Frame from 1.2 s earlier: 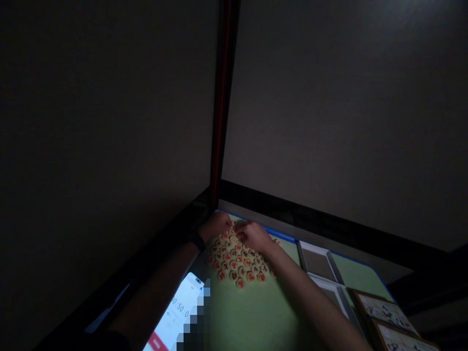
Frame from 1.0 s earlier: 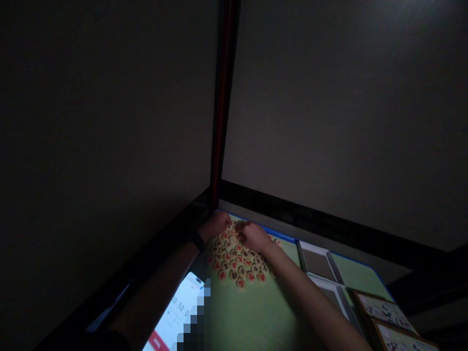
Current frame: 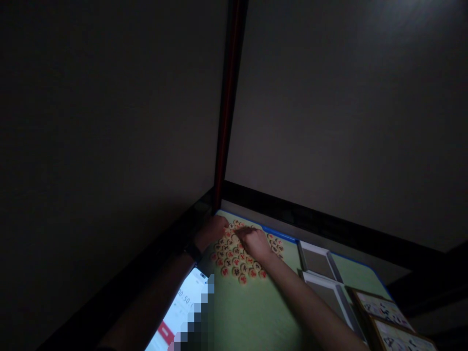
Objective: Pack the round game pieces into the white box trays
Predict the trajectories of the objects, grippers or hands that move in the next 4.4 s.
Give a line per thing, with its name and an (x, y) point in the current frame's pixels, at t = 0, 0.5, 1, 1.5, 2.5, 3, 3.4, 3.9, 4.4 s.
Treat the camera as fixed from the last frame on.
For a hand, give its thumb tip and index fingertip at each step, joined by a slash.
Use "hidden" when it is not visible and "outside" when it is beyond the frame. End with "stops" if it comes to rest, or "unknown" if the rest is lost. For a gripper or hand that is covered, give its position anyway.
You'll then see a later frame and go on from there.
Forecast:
left hand: (222, 229)/(227, 230) (221, 229)/(225, 233) (219, 230)/(223, 232) (208, 240)/(212, 245) (214, 244)/(215, 250) unknown
right hand: (243, 239)/(234, 234) (246, 236)/(237, 229) (237, 240)/(231, 237) (232, 235)/(223, 233) (232, 238)/(227, 238) (251, 229)/(245, 231) (262, 240)/(255, 242) (282, 288)/(274, 290) unknown

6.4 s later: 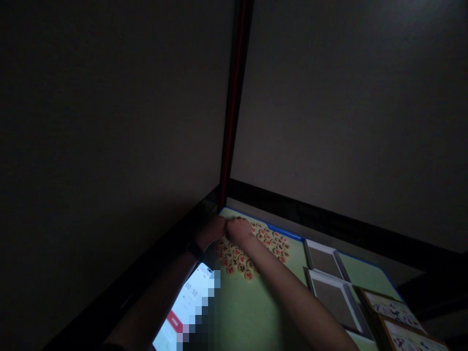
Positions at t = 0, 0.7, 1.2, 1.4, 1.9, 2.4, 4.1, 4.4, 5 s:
white box tray: (336, 300) (336, 300) (336, 300) (336, 300) (336, 300) (336, 300) (336, 300) (329, 296) (311, 331)
left hand: (222, 228)/(224, 230) (223, 226)/(226, 229) (223, 229)/(225, 233) (222, 228)/(225, 231) (221, 227)/(226, 227) (238, 231)/(240, 221) (286, 342)/(271, 293) outside/(296, 319) (287, 292)/(292, 279)
right hand: (229, 231)/(229, 231) (239, 229)/(233, 230) (232, 226)/(230, 226) (230, 229)/(228, 228) (235, 227)/(228, 228) (256, 229)/(255, 221) unknown

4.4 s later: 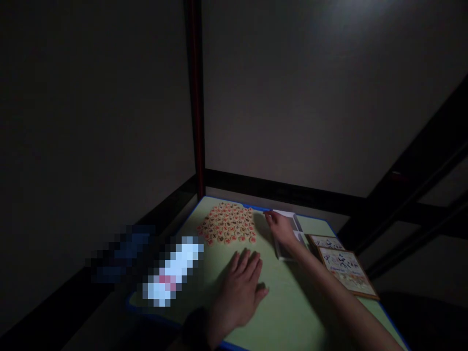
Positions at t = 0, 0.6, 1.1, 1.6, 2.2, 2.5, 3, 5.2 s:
white box tray: (288, 244) (277, 269) (259, 281) (269, 277) (275, 278) (276, 278) (274, 284) hidden
left hand: (267, 288)/(263, 261) (258, 246)/(262, 238) (249, 235)/(255, 232) (256, 256)/(255, 257) (283, 302)/(276, 295) (286, 307)/(280, 304) (295, 330)/(280, 310) unknown
right hand: (266, 216)/(261, 215) (269, 293)/(257, 276) (244, 309)/(233, 293) (262, 288)/(256, 289) (261, 240)/(254, 244) (252, 241)/(242, 239) (219, 244)/(212, 240) (228, 205)/(225, 202)

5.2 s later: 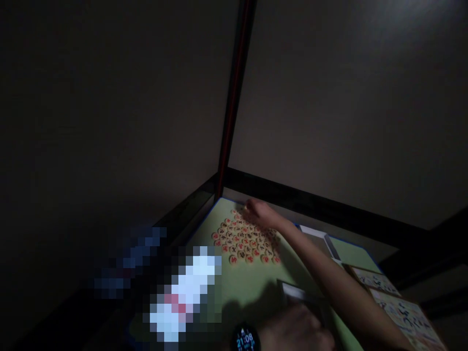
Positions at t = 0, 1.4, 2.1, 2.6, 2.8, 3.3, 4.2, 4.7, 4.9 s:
round wooden game piece: hidden hidden (290, 253) (301, 307) (292, 304) (287, 294) (289, 294) hidden hidden
round wooden game piece: hidden hidden hidden hidden hidden hidden (301, 272) (287, 289) (285, 287)
right hand: (250, 213)/(246, 209) (268, 234)/(265, 231) (288, 254)/(288, 255) (297, 307)/(294, 302) (286, 308)/(292, 304) (286, 297)/(286, 293) (299, 285)/(298, 267) (285, 294)/(284, 287) (282, 296)/(283, 287)

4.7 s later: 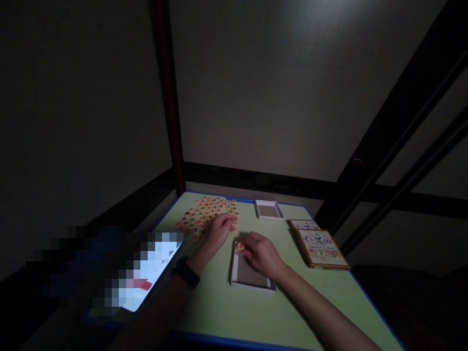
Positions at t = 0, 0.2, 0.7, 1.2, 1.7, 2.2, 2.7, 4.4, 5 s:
left hand: (231, 222)/(237, 222) (231, 227)/(237, 230) (234, 234)/(235, 244) (240, 241)/(237, 245) (243, 255)/(241, 245) (239, 251)/(240, 245) (247, 249)/(243, 239) (249, 248)/(248, 248) (249, 251)/(247, 247)
right hand: (238, 251)/(239, 247) (237, 253)/(239, 247) (237, 251)/(240, 248) (246, 254)/(239, 239) (260, 246)/(252, 226) (259, 245)/(252, 227) (259, 239)/(254, 226) (198, 202)/(197, 203) (200, 205)/(201, 207)

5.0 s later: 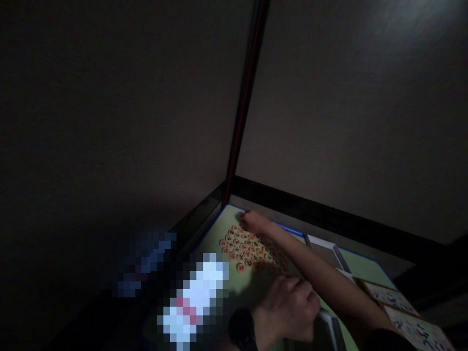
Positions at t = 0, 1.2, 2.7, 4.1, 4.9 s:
round wooden game piece: hidden (309, 274) (303, 307) hidden hidden
round wooden game piece: hidden hidden (299, 281) (300, 301) (307, 307)
left hand: (310, 313)/(307, 305) (309, 267)/(307, 273) (300, 275)/(302, 278) (296, 280)/(298, 297) (295, 278)/(295, 288)
right hand: (244, 224)/(243, 226) (311, 281)/(304, 270) (305, 315)/(308, 313) (308, 314)/(302, 308) (320, 305)/(308, 287)

